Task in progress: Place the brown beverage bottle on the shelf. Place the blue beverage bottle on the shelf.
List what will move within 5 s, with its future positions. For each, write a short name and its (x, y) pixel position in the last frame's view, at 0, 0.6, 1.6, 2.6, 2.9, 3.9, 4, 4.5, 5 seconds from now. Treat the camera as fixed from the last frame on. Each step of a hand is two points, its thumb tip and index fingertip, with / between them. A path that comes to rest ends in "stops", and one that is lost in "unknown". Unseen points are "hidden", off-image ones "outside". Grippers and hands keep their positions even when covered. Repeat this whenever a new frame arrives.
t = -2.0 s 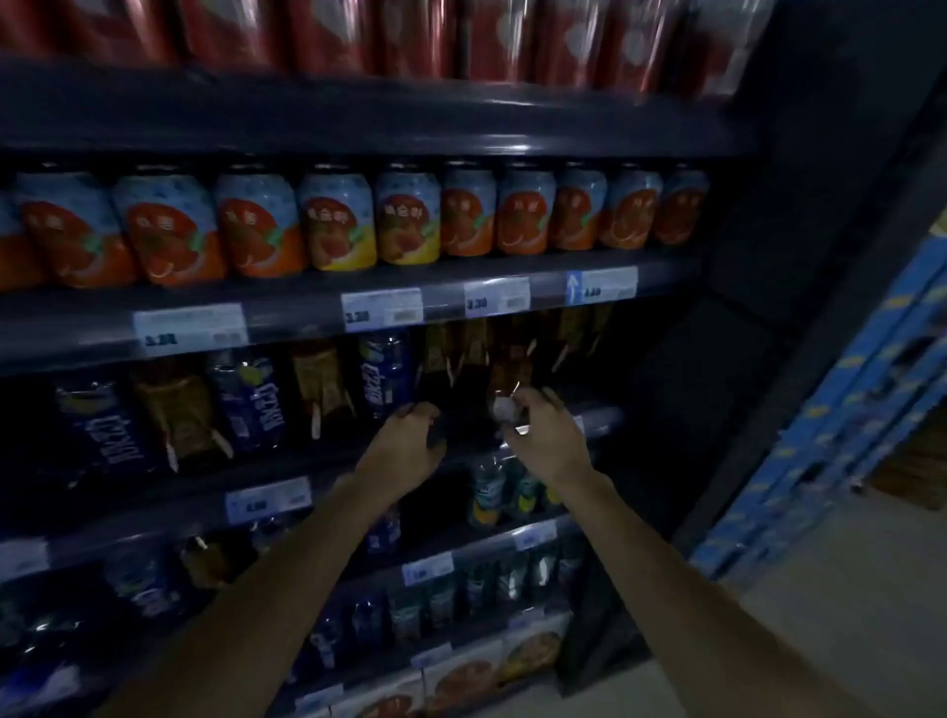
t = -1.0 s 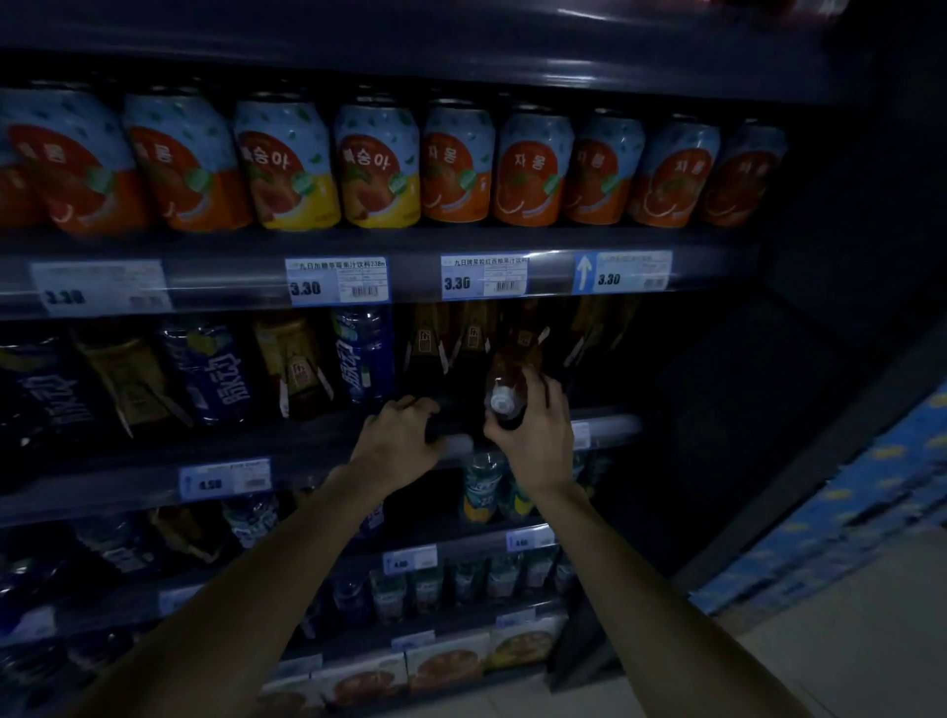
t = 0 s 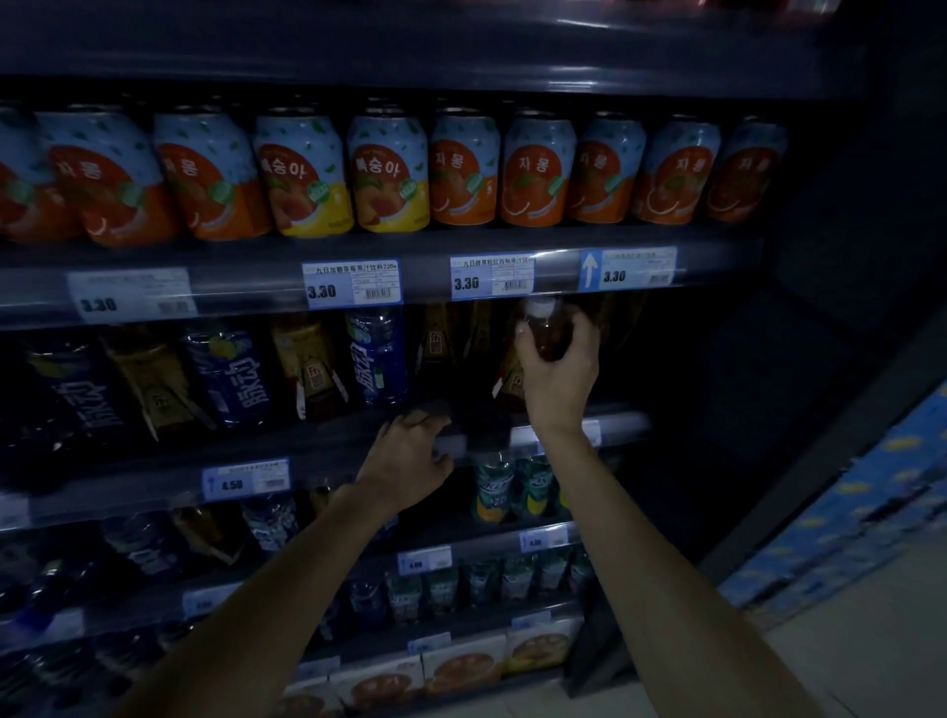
left hand: (447, 452)/(447, 412) (452, 460)/(443, 413) (451, 458)/(442, 414) (426, 455)/(415, 410) (331, 477)/(320, 425) outside outside outside outside
right hand: (522, 325)/(554, 308) (508, 373)/(553, 345) (517, 365)/(559, 354) (490, 401)/(525, 377) (409, 419)/(449, 391) (45, 509)/(113, 457) (51, 508)/(116, 461) (57, 513)/(114, 460) (62, 521)/(114, 460)

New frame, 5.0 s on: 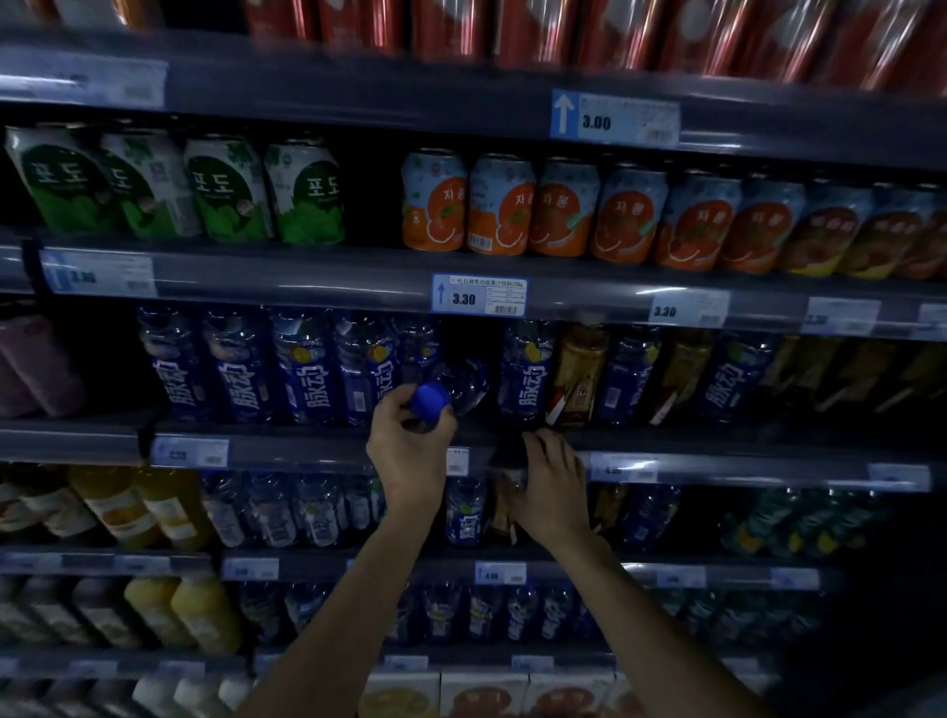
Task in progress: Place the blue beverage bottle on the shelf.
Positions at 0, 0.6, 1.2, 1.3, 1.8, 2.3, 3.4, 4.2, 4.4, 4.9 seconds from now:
large blue beverage bottle: (451, 388) (454, 371) (472, 368) stops
left hand: (447, 409)/(420, 387) (451, 335)/(396, 314) (480, 381)/(440, 366) (479, 389)/(440, 371) (473, 391)/(436, 370) (479, 415)/(440, 384) (402, 574)/(383, 561) (398, 559)/(376, 550) (400, 568)/(380, 551) (411, 532)/(384, 508)
right hand: (502, 475)/(526, 432) (507, 474)/(528, 431) (505, 484)/(526, 432) (505, 486)/(526, 431) (503, 485)/(527, 431) (506, 480)/(527, 430) (441, 581)/(456, 541) (435, 585)/(455, 540) (431, 591)/(453, 543) (435, 600)/(452, 546)

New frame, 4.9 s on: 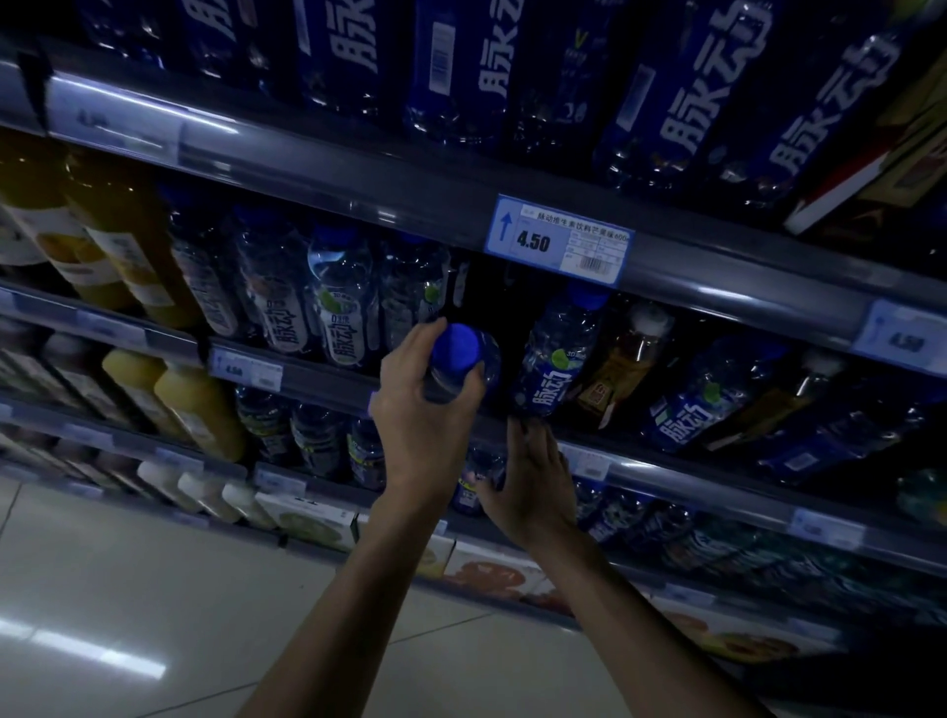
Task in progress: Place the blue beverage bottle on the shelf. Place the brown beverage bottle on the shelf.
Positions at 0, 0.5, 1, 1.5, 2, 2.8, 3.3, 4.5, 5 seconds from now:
small blue beverage bottle: (462, 360) (474, 316) (483, 324) (483, 323) (486, 332) (488, 332) (492, 336) stops
left hand: (477, 367)/(441, 319) (493, 330)/(445, 278) (502, 364)/(446, 325) (496, 372)/(449, 335) (493, 378)/(459, 346) (490, 380)/(468, 351) (487, 382)/(470, 352) (634, 402)/(593, 365) (633, 405)/(604, 383)
right hand: (480, 471)/(516, 410) (484, 470)/(517, 408) (483, 478)/(517, 411) (484, 476)/(518, 409) (485, 476)/(519, 412) (493, 465)/(542, 407) (502, 456)/(550, 408) (733, 428)/(767, 419) (715, 425)/(761, 415)

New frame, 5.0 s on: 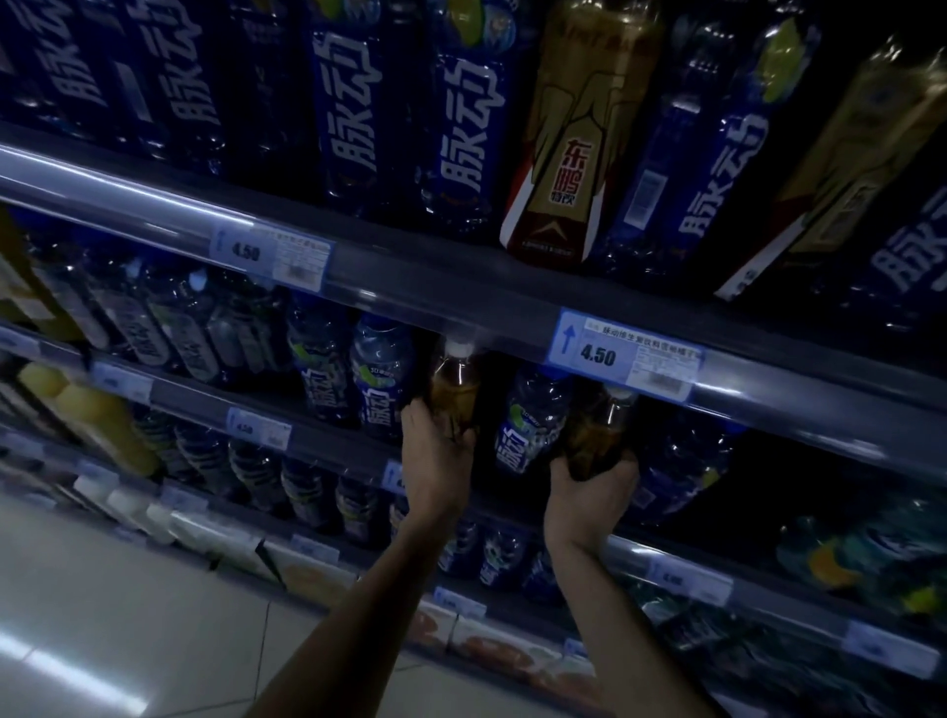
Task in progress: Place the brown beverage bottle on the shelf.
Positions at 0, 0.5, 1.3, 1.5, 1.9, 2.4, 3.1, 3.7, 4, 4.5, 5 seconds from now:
brown beverage bottle: (453, 392) (440, 402) (430, 461) (437, 451) (618, 415) outside outside outside outside outside outside
brown beverage bottle: (599, 434) (596, 441) (619, 509) (670, 528) outside outside outside outside outside outside outside
left hand: (472, 429)/(439, 405) (471, 444)/(426, 410) (475, 523)/(419, 471) (469, 544)/(408, 467) (657, 572)/(548, 427) outside outside outside outside outside outside
right hand: (557, 455)/(611, 447) (548, 458)/(599, 461) (547, 530)/(613, 527) (567, 548)/(652, 548) (879, 593)/outside outside outside outside outside outside outside

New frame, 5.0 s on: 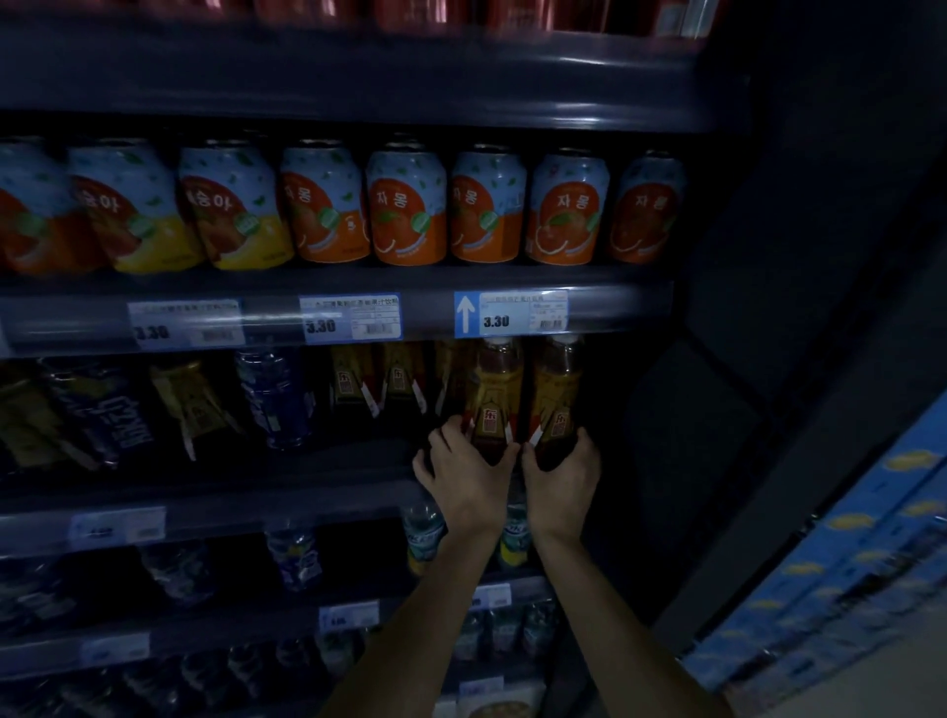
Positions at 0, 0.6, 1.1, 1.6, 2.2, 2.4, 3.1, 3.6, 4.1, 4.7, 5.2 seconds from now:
brown beverage bottle: (25, 419) (25, 419) (25, 419) (25, 421) (37, 424) (34, 425) (15, 427) outside outside (217, 448) (334, 403)
brown beverage bottle: (192, 404) (192, 404) (192, 404) (204, 407) (204, 411) (203, 412) (202, 411) (198, 402) (192, 454) (338, 446) (413, 402)
left hand: (517, 441)/(461, 419) (324, 455)/(266, 437) (54, 479)/outside (65, 459)/(16, 435) (95, 451)/(20, 437) (85, 449)/(22, 439) (85, 449)/(2, 440) (66, 457)/outside (52, 491)/outside (251, 505)/(205, 463) (369, 434)/(319, 409)
right hand: (524, 437)/(555, 429) (405, 453)/(461, 431) (161, 456)/(224, 434) (181, 434)/(231, 409) (171, 438)/(246, 412) (169, 439)/(245, 412) (171, 440)/(240, 413) (164, 457)/(241, 420) (143, 498)/(207, 465) (299, 498)/(357, 469) (385, 444)/(439, 411)

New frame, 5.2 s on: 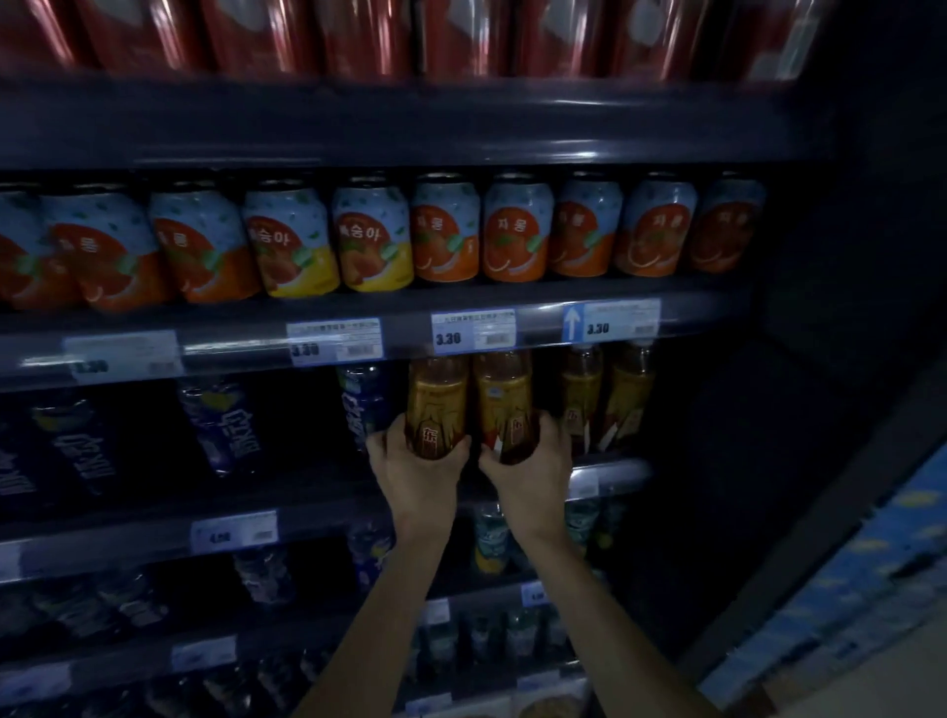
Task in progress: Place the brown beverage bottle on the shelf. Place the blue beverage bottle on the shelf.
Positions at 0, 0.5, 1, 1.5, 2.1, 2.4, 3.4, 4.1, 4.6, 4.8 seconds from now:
large blue beverage bottle: outside outside outside outside outside outside outside (13, 449) (29, 453) (39, 453)
large blue beverage bottle: (77, 441) (77, 441) (77, 441) (77, 441) (77, 441) (77, 441) (77, 441) (91, 436) (103, 439) (106, 444)
left hand: (467, 436)/(415, 416) (475, 422)/(410, 412) (465, 441)/(411, 427) (469, 439)/(416, 425) (442, 451)/(390, 436) (355, 483)/(312, 465) outside (45, 467)/outside (60, 475)/outside (70, 475)/(18, 457)
right hand: (481, 445)/(525, 412) (480, 428)/(527, 406) (483, 433)/(527, 412) (486, 435)/(534, 417) (482, 456)/(524, 428) (441, 474)/(467, 456) (82, 484)/(155, 442) (81, 466)/(133, 442) (94, 474)/(151, 455) (99, 477)/(154, 460)

